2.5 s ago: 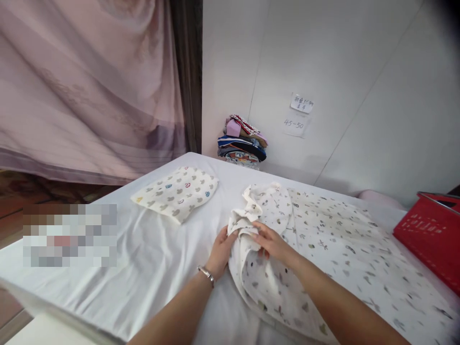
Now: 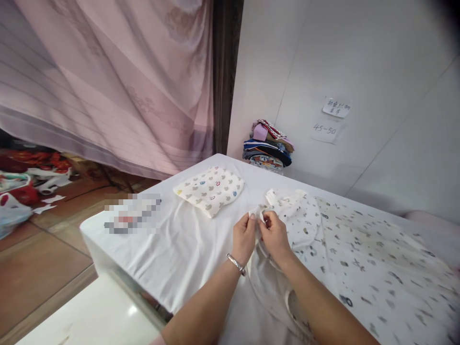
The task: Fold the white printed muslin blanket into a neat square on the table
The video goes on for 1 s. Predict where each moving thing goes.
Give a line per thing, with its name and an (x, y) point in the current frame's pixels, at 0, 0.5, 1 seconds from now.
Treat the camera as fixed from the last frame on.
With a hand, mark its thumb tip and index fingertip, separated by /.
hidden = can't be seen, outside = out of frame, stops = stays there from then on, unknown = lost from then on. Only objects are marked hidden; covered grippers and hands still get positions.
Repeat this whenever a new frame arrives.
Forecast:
left hand: (255, 215)/(255, 227) (256, 218)/(263, 223) (255, 216)/(259, 218)
right hand: (261, 220)/(261, 219) (259, 222)/(256, 218) (257, 228)/(250, 213)

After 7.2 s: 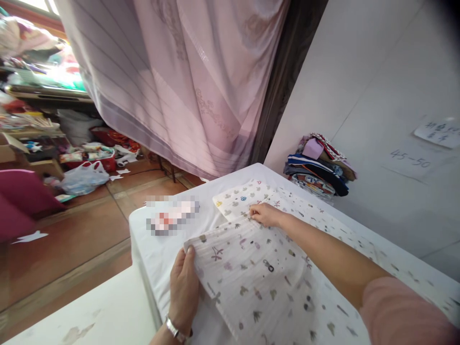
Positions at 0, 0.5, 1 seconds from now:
right hand: (254, 219)/(251, 219) (252, 226)/(248, 224) (243, 219)/(238, 217)

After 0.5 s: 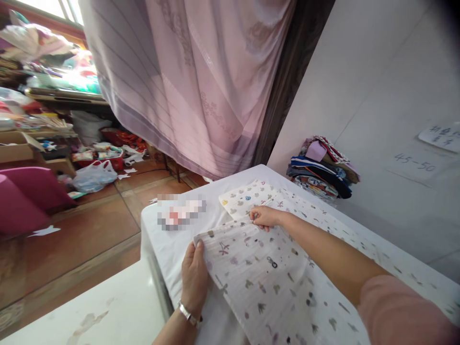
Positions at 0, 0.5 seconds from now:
right hand: (257, 224)/(253, 222) (249, 217)/(244, 216)

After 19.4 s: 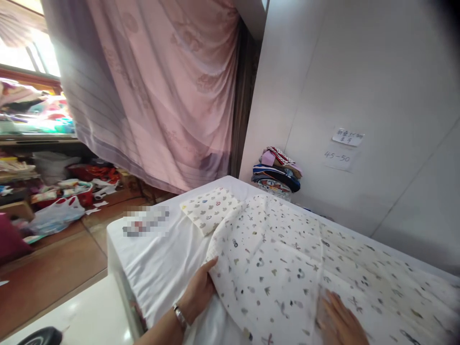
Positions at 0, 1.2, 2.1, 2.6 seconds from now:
white printed muslin blanket: (309, 270) (318, 268) (302, 271) (298, 267)
left hand: (221, 259)/(223, 255) (212, 216)/(217, 214) (198, 228)/(200, 232) (199, 242)/(201, 236)

